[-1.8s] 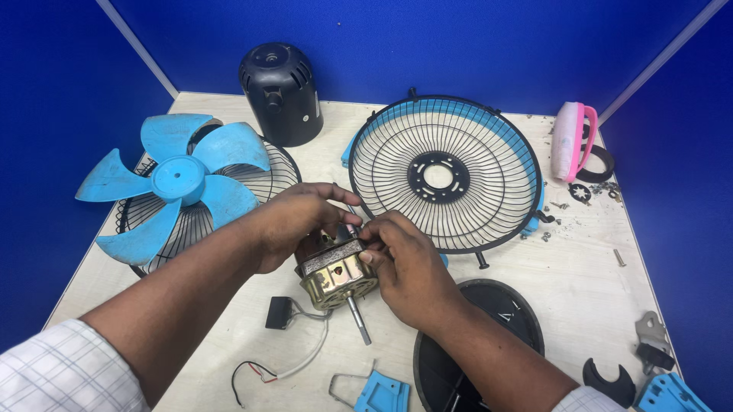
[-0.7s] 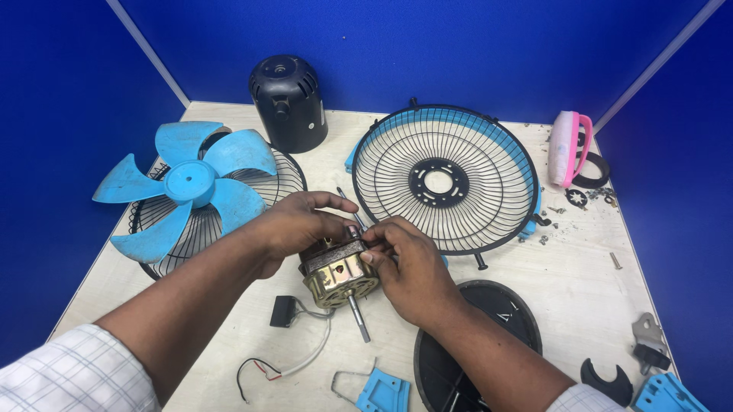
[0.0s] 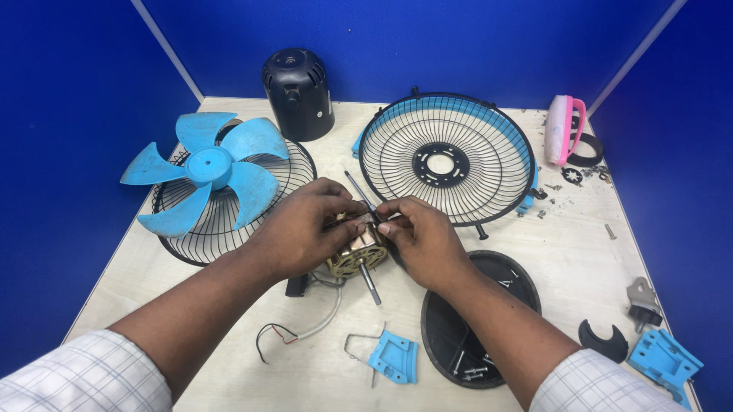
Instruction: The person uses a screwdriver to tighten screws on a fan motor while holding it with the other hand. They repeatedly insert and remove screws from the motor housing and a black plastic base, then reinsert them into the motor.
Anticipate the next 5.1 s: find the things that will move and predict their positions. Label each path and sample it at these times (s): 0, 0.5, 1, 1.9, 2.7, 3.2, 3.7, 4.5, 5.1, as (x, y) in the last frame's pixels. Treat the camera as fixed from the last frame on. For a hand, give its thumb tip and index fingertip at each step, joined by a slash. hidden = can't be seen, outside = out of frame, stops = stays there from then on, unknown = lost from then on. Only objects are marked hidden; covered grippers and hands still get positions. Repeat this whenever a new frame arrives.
metal fan motor with wires: (352, 246) (354, 245) (350, 242) (344, 227) (333, 200) stops
black-handled screwdriver: (373, 211) (373, 211) (387, 226) (415, 243) (417, 195) (411, 216) stops
left hand: (360, 230)/(358, 211) (383, 231)/(364, 212) (365, 225)/(352, 207) (357, 205)/(349, 193) (343, 172)/(337, 167) (336, 164)/(333, 162) (334, 163)/(333, 158) stops
right hand: (385, 227)/(381, 215) (450, 253)/(436, 245) (396, 272)/(414, 250) (420, 263)/(433, 290) (423, 207)/(417, 212) (421, 233)/(419, 227) (422, 232)/(414, 223) (440, 221)/(420, 226) (423, 241)/(424, 218)

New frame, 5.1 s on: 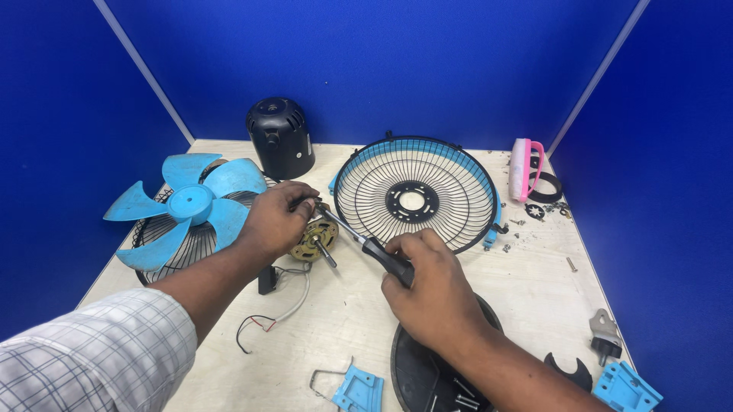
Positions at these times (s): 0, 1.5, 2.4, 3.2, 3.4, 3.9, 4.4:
black-handled screwdriver: (371, 246) (364, 238) (364, 238) (367, 233) stops
right hand: (389, 274)/(391, 252) (374, 247)/(397, 257) (401, 244)/(400, 260) (393, 279)/(405, 249) (394, 277)/(401, 244) (384, 267)/(401, 240) (388, 262)/(407, 243)

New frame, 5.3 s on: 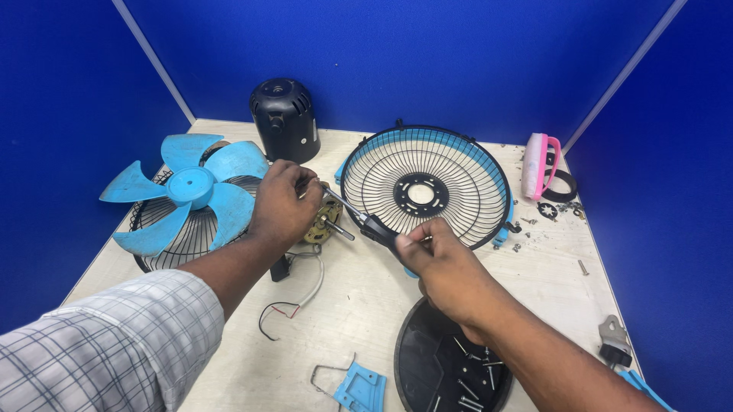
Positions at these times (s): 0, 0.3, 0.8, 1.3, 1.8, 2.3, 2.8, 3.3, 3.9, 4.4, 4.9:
black-handled screwdriver: (372, 225) (370, 224) (370, 226) (372, 225) (371, 222) (372, 228) (371, 226) (384, 210) (372, 226) (381, 222) (382, 226)
right hand: (401, 241)/(406, 248) (411, 226)/(391, 255) (414, 226)/(401, 262) (403, 233)/(411, 242) (392, 248)/(409, 239) (393, 262)/(412, 261) (402, 240)/(395, 249) (408, 232)/(415, 209) (413, 224)/(398, 245) (403, 251)/(410, 228) (401, 253)/(407, 243)

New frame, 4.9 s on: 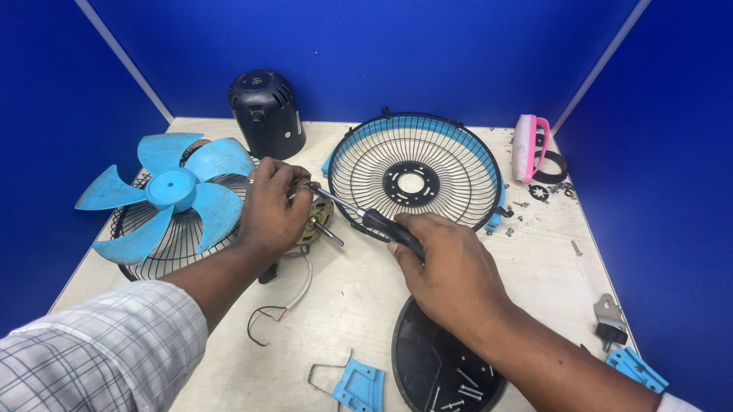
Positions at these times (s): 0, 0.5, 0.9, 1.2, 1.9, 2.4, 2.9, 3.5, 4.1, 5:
right hand: (393, 247)/(398, 236) (387, 268)/(395, 242) (384, 242)/(396, 250) (398, 247)/(377, 249) (411, 221)/(389, 250) (426, 231)/(412, 262) (404, 256)/(414, 251) (416, 241)/(419, 254) (406, 264)/(417, 240) (400, 257)/(424, 239)

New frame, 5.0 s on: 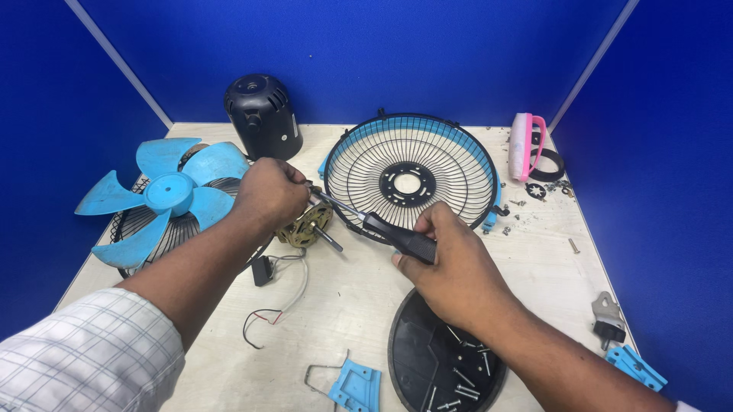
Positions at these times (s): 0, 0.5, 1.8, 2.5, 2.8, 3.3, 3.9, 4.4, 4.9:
black-handled screwdriver: (373, 223) (370, 225) (366, 228) (366, 230) (363, 230) (365, 237) (393, 276) (482, 332) (477, 318)
left hand: (306, 191)/(303, 192) (305, 191)/(301, 189) (306, 188)/(306, 180) (307, 189)/(303, 183) (305, 190)/(306, 178) (306, 190)/(304, 181) (367, 218)/(360, 194) (406, 336)/(418, 318) (399, 352)/(414, 333)
right hand: (398, 253)/(422, 235) (406, 232)/(413, 249) (384, 238)/(377, 242) (382, 257)/(381, 233) (372, 251)/(373, 229) (375, 256)/(377, 237) (394, 296)/(404, 295) (475, 360)/(483, 353) (470, 344)/(476, 330)

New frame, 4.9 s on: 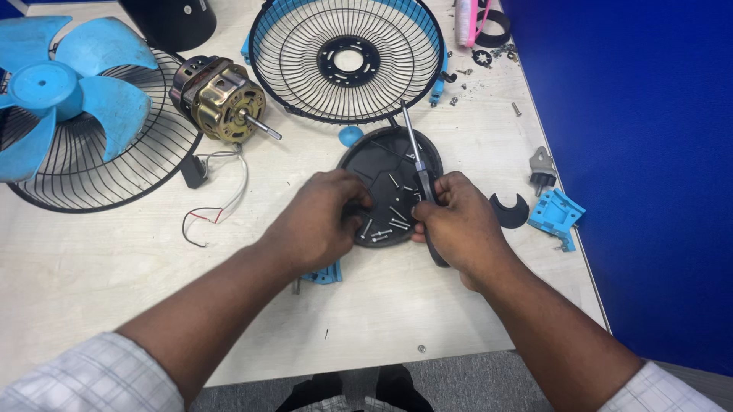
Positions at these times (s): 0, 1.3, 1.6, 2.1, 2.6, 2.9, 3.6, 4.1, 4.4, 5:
black-handled screwdriver: (423, 176) (369, 178) (376, 174) (345, 179) stops
silver screw: hidden hidden hidden (308, 133) (253, 116) (238, 111) (229, 114) (245, 122) (247, 129) (241, 142)
left hand: (354, 224)/(366, 205) (363, 234)/(351, 221) (354, 187)/(340, 186) (309, 144)/(301, 141) (239, 105)/(260, 140) (211, 104)/(253, 133) (233, 125)/(245, 112) (237, 168)/(244, 135) (247, 184)/(262, 155) (242, 166)/(242, 138)
right hand: (418, 208)/(424, 197) (386, 203)/(385, 175) (382, 177)/(377, 153) (313, 131)/(309, 127) (257, 116)/(257, 113) (250, 111)/(251, 107) (253, 115)/(252, 112) (259, 123)/(258, 112) (261, 127)/(261, 118) (269, 145)/(264, 136)

